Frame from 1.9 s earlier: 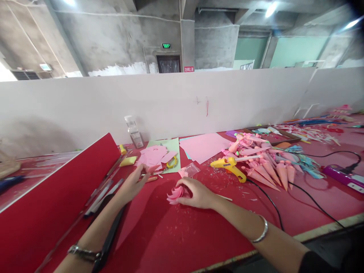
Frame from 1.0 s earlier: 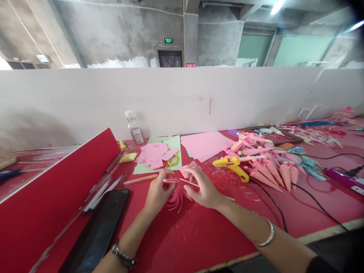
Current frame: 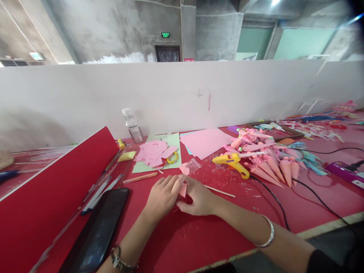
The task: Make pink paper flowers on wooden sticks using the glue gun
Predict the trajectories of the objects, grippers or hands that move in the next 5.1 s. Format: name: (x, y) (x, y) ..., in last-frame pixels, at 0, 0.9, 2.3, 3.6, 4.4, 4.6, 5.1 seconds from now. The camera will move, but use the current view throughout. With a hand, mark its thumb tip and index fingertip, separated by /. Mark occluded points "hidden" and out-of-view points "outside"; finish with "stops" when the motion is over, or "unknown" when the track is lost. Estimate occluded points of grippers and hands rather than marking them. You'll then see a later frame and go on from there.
pink paper cone: (183, 190) (189, 172) (179, 194) (174, 188) (164, 174) (165, 177) (169, 177)
yellow hot glue gun: (231, 162) (231, 162) (231, 162) (231, 162) (204, 154) (200, 159) (198, 163)
left hand: (178, 187)/(185, 179) (182, 196)/(182, 173) (183, 197)/(181, 169) (180, 189)/(175, 184) (168, 175)/(166, 174) (168, 178)/(167, 176) (170, 179)/(171, 175)
right hand: (178, 202)/(174, 194) (189, 175)/(184, 174) (179, 209)/(178, 200) (243, 174)/(242, 162) (203, 165)/(207, 160) (200, 174)/(206, 164) (198, 178)/(203, 166)

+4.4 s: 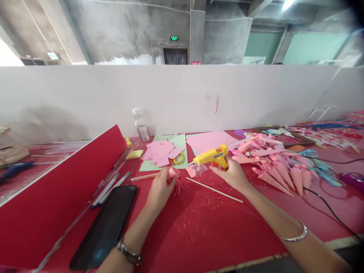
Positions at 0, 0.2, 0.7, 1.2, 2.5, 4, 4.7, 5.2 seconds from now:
pink paper cone: (172, 174) (173, 177) (177, 178) (179, 178) (180, 180) (180, 182) (178, 180) (178, 180)
yellow hot glue gun: (213, 156) (209, 161) (207, 165) (205, 168) (210, 167) (209, 170) (207, 167) (206, 169)
left hand: (176, 176)/(173, 174) (176, 178)/(175, 176) (178, 179)/(179, 176) (177, 181)/(181, 176) (178, 184)/(178, 179) (179, 186)/(179, 179) (176, 184)/(180, 177) (176, 184)/(180, 177)
right hand: (212, 167)/(216, 163) (208, 176)/(214, 167) (206, 180)/(211, 168) (207, 183)/(211, 179) (219, 172)/(215, 162) (220, 174)/(215, 169) (208, 180)/(211, 173) (213, 181)/(211, 176)

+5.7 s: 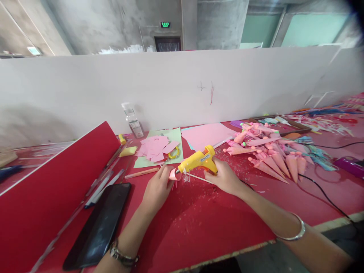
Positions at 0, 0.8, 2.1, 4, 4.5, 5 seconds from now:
pink paper cone: (173, 174) (172, 174) (171, 173) (152, 165) stops
yellow hot glue gun: (199, 161) (199, 162) (226, 151) (227, 152) (227, 152) (223, 150)
left hand: (169, 178)/(173, 174) (167, 179)/(170, 177) (170, 176)/(170, 171) (161, 166)/(159, 171) (161, 166)/(158, 173) (161, 167)/(157, 174)
right hand: (207, 173)/(204, 168) (207, 174)/(204, 167) (232, 161)/(231, 152) unknown

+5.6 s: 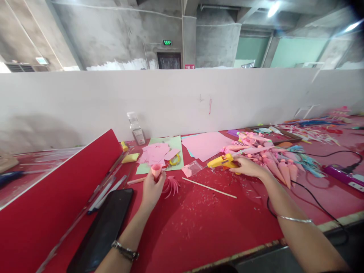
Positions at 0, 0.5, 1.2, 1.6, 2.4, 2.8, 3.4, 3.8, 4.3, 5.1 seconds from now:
pink paper cone: (156, 171) (150, 170) (154, 170) (166, 173) (175, 177) (172, 176) (165, 174) (171, 176) stops
pink fringed paper flower: (171, 185) (171, 185) (171, 185) (185, 189) (185, 187) (185, 184) (182, 177) (187, 181) stops
left hand: (164, 172)/(161, 177) (157, 171)/(156, 173) (159, 173)/(157, 173) (172, 178)/(168, 178) (182, 186)/(179, 182) (181, 183)/(180, 178) (179, 178)/(176, 176) (183, 182)/(182, 180) (185, 184)/(182, 177) (182, 180)/(179, 181)
right hand: (231, 169)/(226, 161) (220, 195)/(213, 187) (174, 191)/(170, 187) (186, 188)/(185, 186) (188, 182)/(185, 179) (189, 179)/(185, 177) (189, 184)/(186, 169) (186, 187)/(183, 180) (188, 185)/(183, 178) (187, 189)/(182, 179)

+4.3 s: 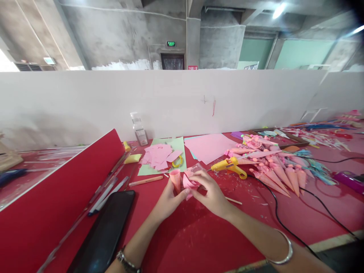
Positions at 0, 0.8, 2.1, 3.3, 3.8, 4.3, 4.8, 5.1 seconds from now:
pink paper cone: (176, 180) (173, 179) (178, 182) (176, 180) (176, 181) (188, 186) stops
pink fringed paper flower: (190, 182) (188, 184) (193, 184) (193, 186) (195, 186) (199, 177) (196, 181) (196, 184)
left hand: (188, 188)/(186, 180) (186, 184)/(183, 185) (186, 191)/(188, 192) (192, 189)/(189, 183) (189, 188)/(187, 185) (190, 196)/(189, 190) (192, 196)/(189, 193) (190, 194)/(191, 189)
right hand: (192, 189)/(187, 182) (191, 193)/(186, 183) (192, 189)/(190, 185) (193, 191)/(186, 186) (193, 192)/(187, 182) (199, 180)/(199, 174) (195, 185)/(194, 182) (195, 186)/(192, 183)

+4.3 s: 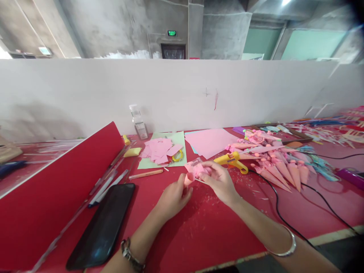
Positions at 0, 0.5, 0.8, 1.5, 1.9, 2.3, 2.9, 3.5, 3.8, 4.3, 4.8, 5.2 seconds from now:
pink paper cone: (188, 180) (187, 181) (187, 181) (187, 181) (185, 186) (185, 189) (184, 189) (183, 188) (183, 187) (185, 187) (185, 185) (182, 185)
pink fringed paper flower: (200, 171) (196, 175) (196, 178) (195, 178) (195, 181) (195, 184) (194, 185) (194, 184) (195, 184) (195, 183) (195, 181) (192, 181)
left hand: (190, 190)/(189, 184) (191, 190)/(189, 186) (190, 187)/(191, 183) (190, 187)/(190, 185) (192, 193)/(195, 187) (195, 197)/(196, 191) (193, 194)/(192, 192) (190, 191)/(185, 193) (190, 189)/(183, 191) (189, 190)/(182, 191) (185, 189)/(182, 185) (186, 188)/(182, 187)
right hand: (200, 174)/(199, 168) (195, 179)/(194, 176) (195, 180)/(192, 177) (195, 180)/(190, 175) (195, 184)/(190, 180) (195, 186)/(189, 185) (193, 187)/(188, 185) (193, 189)/(190, 188) (193, 189)/(190, 187) (193, 185)/(190, 184) (193, 184)/(191, 183) (192, 185)/(187, 181)

